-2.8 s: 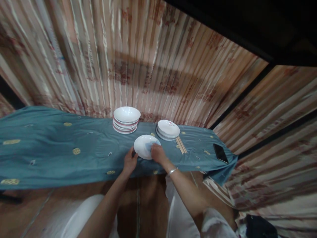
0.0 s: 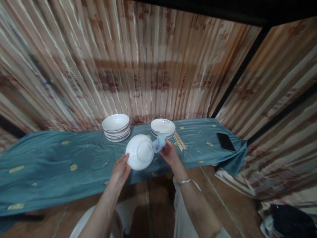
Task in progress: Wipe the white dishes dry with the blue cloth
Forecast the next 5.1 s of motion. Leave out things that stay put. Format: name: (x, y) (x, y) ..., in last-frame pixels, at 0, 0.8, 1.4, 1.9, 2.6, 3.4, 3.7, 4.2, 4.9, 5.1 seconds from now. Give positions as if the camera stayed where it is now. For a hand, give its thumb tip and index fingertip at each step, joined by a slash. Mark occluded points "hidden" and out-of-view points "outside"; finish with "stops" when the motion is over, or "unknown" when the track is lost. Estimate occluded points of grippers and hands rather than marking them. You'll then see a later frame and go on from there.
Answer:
light blue cloth: (159, 143) (135, 147) (128, 149) (141, 141) (133, 142) (149, 144) (151, 148) (152, 143) (149, 146) (150, 149)
left hand: (131, 154)/(130, 153) (125, 150)/(132, 151) (125, 151)/(128, 149) (126, 151)/(130, 152) (127, 151)/(130, 151) (124, 151)/(128, 151) (123, 151)/(127, 151) (125, 154)/(129, 155) (128, 155)/(130, 155) (127, 156)/(130, 155)
right hand: (165, 139)/(161, 140) (138, 140)/(136, 134) (125, 150)/(126, 141) (142, 134)/(141, 134) (129, 140)/(133, 136) (151, 136)/(147, 141) (154, 140)/(150, 145) (153, 135)/(153, 144) (150, 141)/(147, 143) (150, 142)/(149, 143)

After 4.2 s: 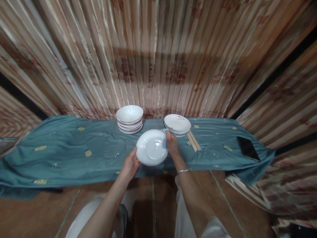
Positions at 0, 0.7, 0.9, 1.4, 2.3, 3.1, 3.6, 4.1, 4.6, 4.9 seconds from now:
light blue cloth: (165, 139) (161, 142) (161, 144) (157, 150) (158, 151) (159, 148) (153, 148) (142, 157) (147, 147) (155, 147)
left hand: (137, 147)/(141, 148) (139, 149)/(142, 148) (139, 149)/(142, 148) (138, 151)/(141, 147) (138, 151)/(141, 147) (138, 151)/(140, 146) (140, 151)/(141, 145) (139, 153)/(141, 148) stops
right hand: (167, 131)/(166, 140) (162, 136)/(159, 138) (163, 137)/(160, 138) (158, 145)/(159, 138) (146, 158)/(146, 147) (164, 142)/(159, 137) (156, 143)/(154, 136) (144, 157)/(139, 149) (149, 142)/(146, 139) (158, 142)/(155, 138)

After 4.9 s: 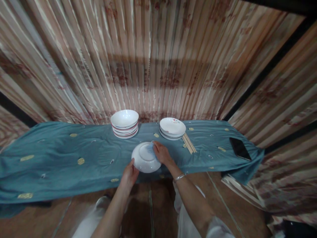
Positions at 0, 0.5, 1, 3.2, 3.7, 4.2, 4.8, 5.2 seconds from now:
light blue cloth: (151, 151) (148, 161) (132, 160) (155, 153) (154, 162) (140, 171) (132, 164) (126, 159)
right hand: (154, 146)/(151, 142) (149, 166)/(149, 154) (133, 165)/(129, 159) (155, 151)/(155, 146) (152, 167)/(159, 157) (142, 178)/(143, 165) (130, 174)/(125, 169) (128, 160)/(129, 159)

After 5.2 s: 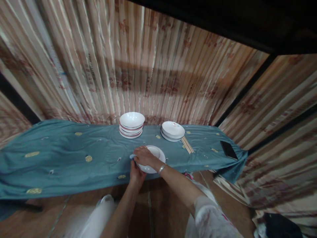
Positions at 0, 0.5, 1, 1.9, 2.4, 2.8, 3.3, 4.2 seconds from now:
light blue cloth: (133, 157) (131, 155) (152, 152) (160, 149) (158, 159) (152, 164) (145, 163) (138, 155)
left hand: (136, 160)/(140, 156) (144, 159)/(141, 153) (148, 154)/(144, 153) (141, 152)/(140, 148) (143, 154)/(141, 150) (143, 157)/(143, 153) (137, 156)/(143, 152) (136, 156)/(143, 151)
right hand: (135, 157)/(134, 157) (131, 154)/(134, 156) (146, 141)/(146, 145) (161, 148)/(158, 147) (157, 164)/(162, 156) (153, 169)/(156, 157) (147, 170)/(145, 158) (139, 158)/(137, 151)

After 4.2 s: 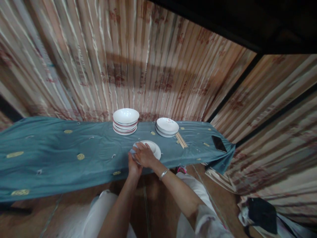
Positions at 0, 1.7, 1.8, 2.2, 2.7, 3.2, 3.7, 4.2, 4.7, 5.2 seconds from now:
light blue cloth: (133, 151) (137, 153) (136, 153) (134, 149) (133, 145) (136, 146) (150, 147) (156, 147) (154, 151) (151, 158)
left hand: (131, 153)/(138, 147) (131, 153)/(138, 148) (131, 152)/(138, 148) (130, 153)/(137, 148) (142, 153)/(140, 149) (146, 151)/(141, 148) (148, 151)/(142, 148) (144, 151)/(138, 147) (140, 151)/(137, 147) (134, 151)/(137, 148)
right hand: (134, 154)/(132, 148) (139, 164)/(133, 156) (138, 163)/(132, 156) (132, 155)/(130, 153) (134, 144)/(135, 146) (135, 141)/(136, 144) (151, 137)/(148, 139) (156, 142)/(153, 142) (156, 150)/(157, 147) (150, 162)/(154, 153)

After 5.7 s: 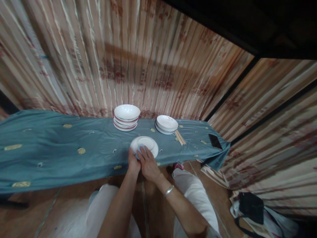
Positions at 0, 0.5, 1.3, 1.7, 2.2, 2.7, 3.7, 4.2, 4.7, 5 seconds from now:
shallow white dish: (144, 148) (146, 146) (157, 139) (157, 146) (151, 146) stops
light blue cloth: (139, 153) (142, 150) (165, 137) (168, 152) (166, 144) (158, 144) (147, 136) (138, 139) (137, 149) (144, 155)
left hand: (131, 148)/(137, 145) (135, 144)/(141, 141) (137, 143)/(139, 141) (141, 146)/(145, 145) (139, 148)/(141, 147) (137, 147)/(136, 145) (138, 147)/(136, 144) (137, 147)/(135, 144) (133, 146)/(139, 144) (138, 147)/(137, 143)
right hand: (141, 163)/(137, 151) (146, 155)/(141, 146) (166, 142)/(163, 132) (165, 148)/(165, 146) (164, 141)/(163, 143) (160, 145)/(158, 140) (148, 137)/(146, 135) (138, 143)/(134, 138) (140, 152)/(133, 148) (149, 159)/(140, 157)

